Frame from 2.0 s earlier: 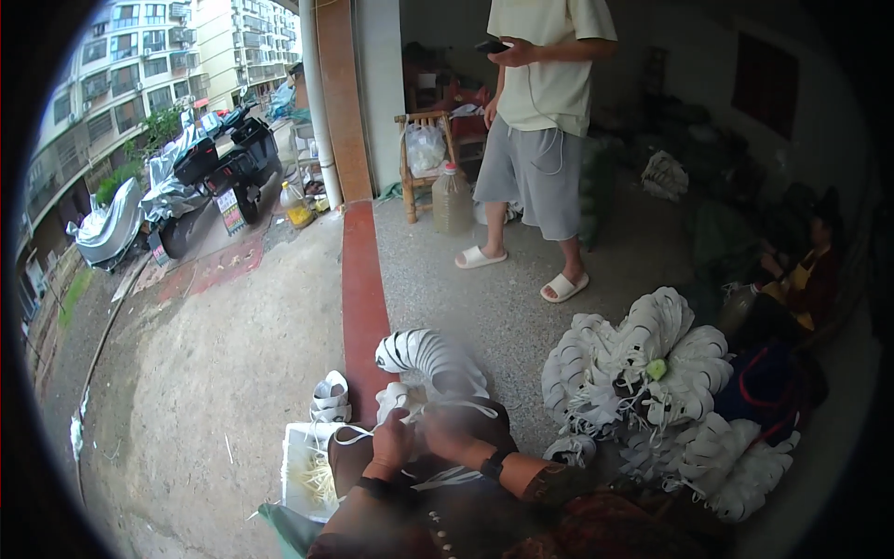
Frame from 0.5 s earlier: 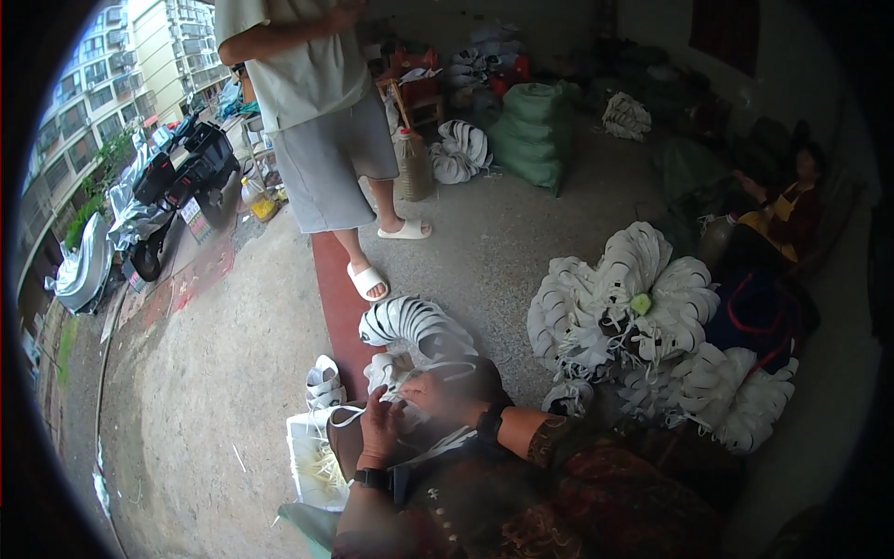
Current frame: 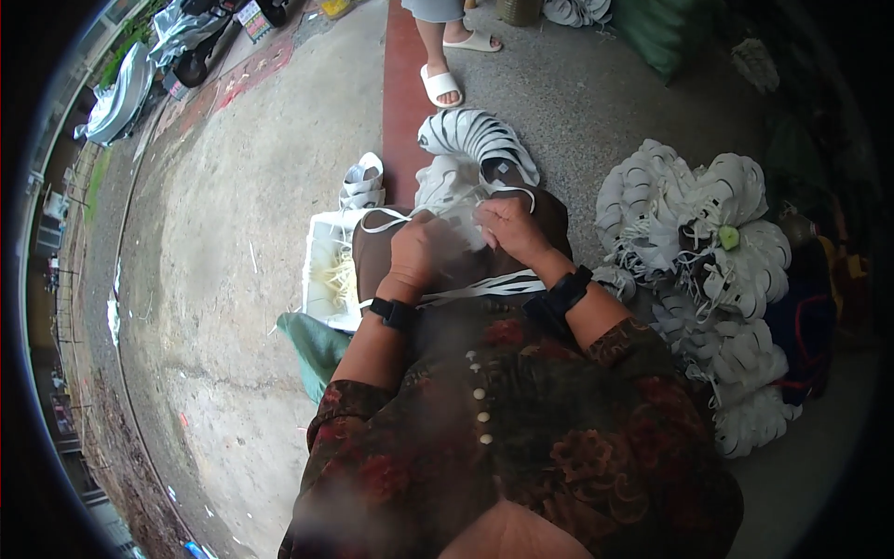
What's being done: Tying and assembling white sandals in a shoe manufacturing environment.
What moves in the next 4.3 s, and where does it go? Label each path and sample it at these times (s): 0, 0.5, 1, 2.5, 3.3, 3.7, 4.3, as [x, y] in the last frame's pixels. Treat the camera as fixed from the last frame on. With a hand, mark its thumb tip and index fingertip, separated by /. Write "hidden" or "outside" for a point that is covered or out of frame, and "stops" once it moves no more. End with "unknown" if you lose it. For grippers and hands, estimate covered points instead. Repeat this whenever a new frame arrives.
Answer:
left hand: [449, 236]/[446, 234] [443, 236]/[439, 237] [443, 230]/[440, 232] [435, 237]/[432, 240] [457, 232]/[456, 229] [422, 213]/[423, 218] [440, 248]/[441, 252]
right hand: [476, 215]/[482, 232] [475, 228]/[483, 238] [466, 231]/[477, 237] [472, 238]/[472, 241] [486, 225]/[484, 227] [479, 223]/[482, 228] [472, 229]/[478, 229]

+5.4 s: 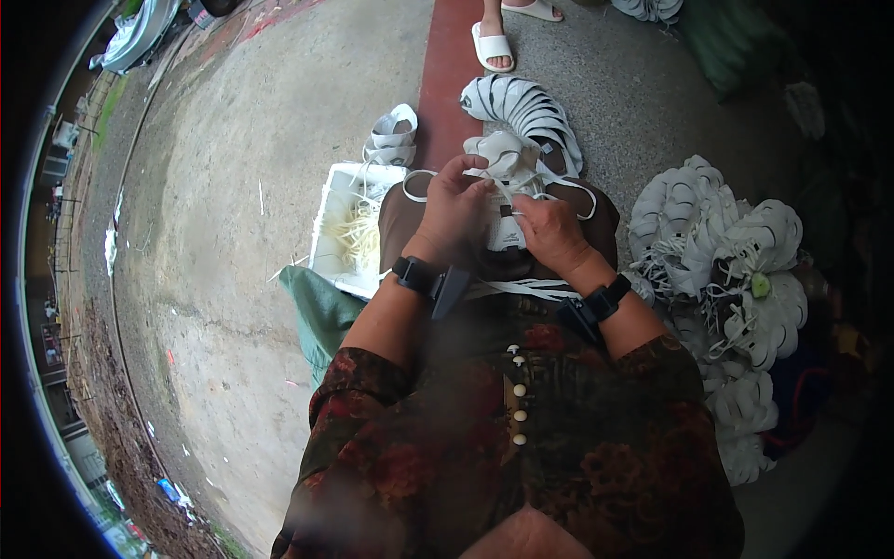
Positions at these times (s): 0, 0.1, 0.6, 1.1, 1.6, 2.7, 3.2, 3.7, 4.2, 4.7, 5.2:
left hand: [490, 182]/[488, 170] [474, 186]/[468, 167] [492, 219]/[488, 220] [492, 219]/[493, 218] [488, 220]/[483, 222] [315, 231]/[314, 232] [474, 196]/[465, 177] [463, 193]/[468, 201] [451, 191]/[445, 188] [484, 214]/[467, 177] [406, 203]/[399, 197]
right hand: [520, 219]/[522, 215] [527, 219]/[529, 213] [521, 216]/[522, 211] [517, 209]/[516, 204] [508, 212]/[514, 207] [631, 207]/[637, 209] [528, 188]/[534, 188] [537, 180]/[542, 188] [530, 196]/[540, 202] [550, 202]/[555, 192] [658, 216]/[663, 212]

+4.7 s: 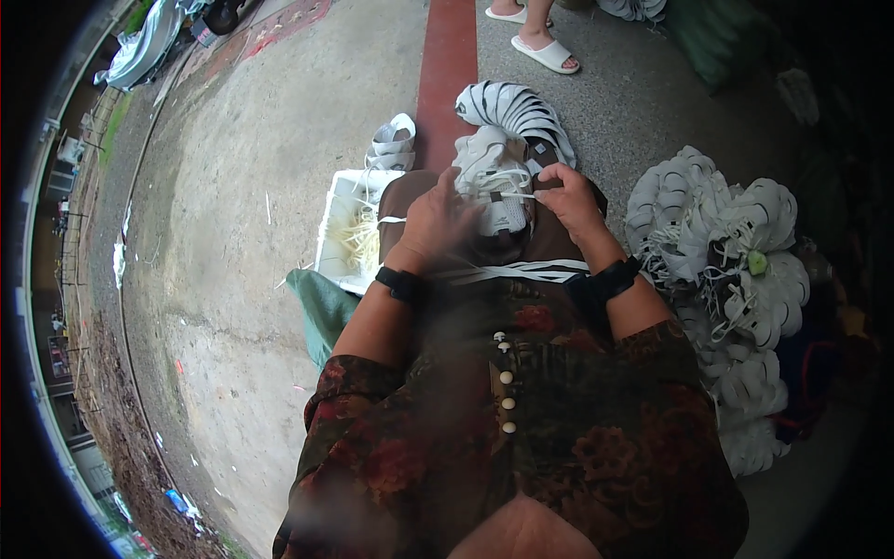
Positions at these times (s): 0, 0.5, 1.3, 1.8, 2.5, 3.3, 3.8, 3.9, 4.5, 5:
left hand: [473, 202]/[456, 170] [401, 196]/[394, 190] [468, 206]/[469, 181] [480, 203]/[467, 191] [479, 199]/[467, 196] [450, 192]/[441, 193] [413, 214]/[404, 217] [410, 215]/[403, 218] [319, 252]/[318, 254] [307, 286]/[307, 282]
right hand: [536, 189]/[539, 180] [646, 200]/[651, 196] [512, 189]/[516, 179] [510, 187]/[507, 186] [515, 172]/[517, 167] [506, 188]/[513, 181] [526, 196]/[528, 195] [531, 194]/[536, 195] [655, 221]/[656, 223] [673, 258]/[673, 259]

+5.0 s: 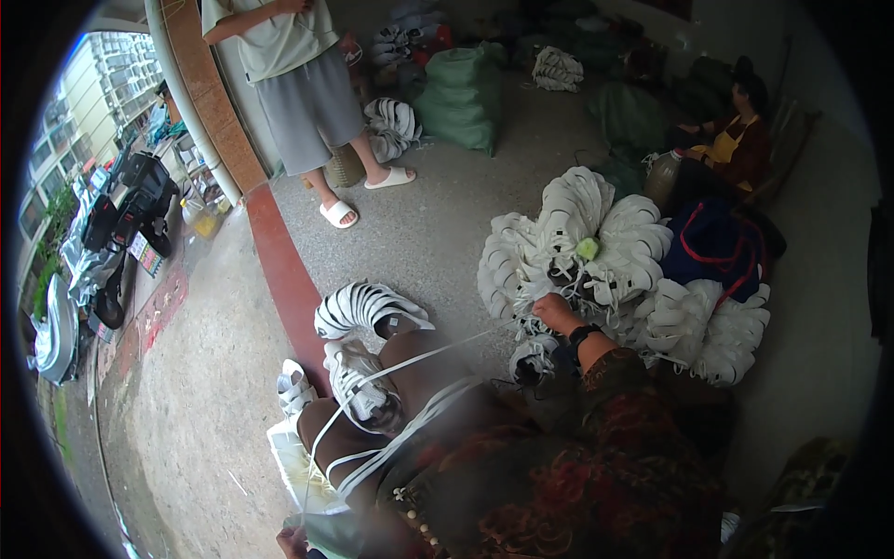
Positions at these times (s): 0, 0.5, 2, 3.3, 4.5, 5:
white shoelace: [363, 382] [357, 384] [359, 381] [346, 389] [368, 384] [364, 393]
left hand: [300, 523]/[299, 522] [335, 439]/[336, 442] [344, 400]/[345, 405] [348, 407]/[350, 408] [341, 430]/[340, 430] [307, 459]/[298, 453]
right hand: [531, 312]/[533, 312] [405, 381]/[409, 378] [384, 376]/[386, 373] [355, 399]/[356, 397] [448, 334]/[453, 334] [406, 354]/[412, 350]

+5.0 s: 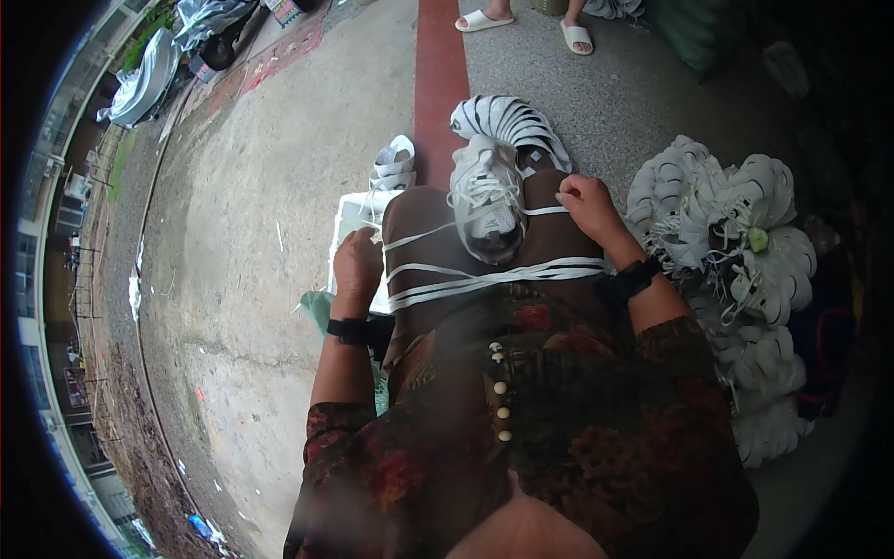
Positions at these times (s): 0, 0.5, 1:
left hand: [377, 244]/[371, 233] [456, 196]/[449, 197] [463, 197]/[464, 209]
right hand: [558, 197]/[565, 197] [512, 188]/[511, 190] [505, 186]/[513, 198]

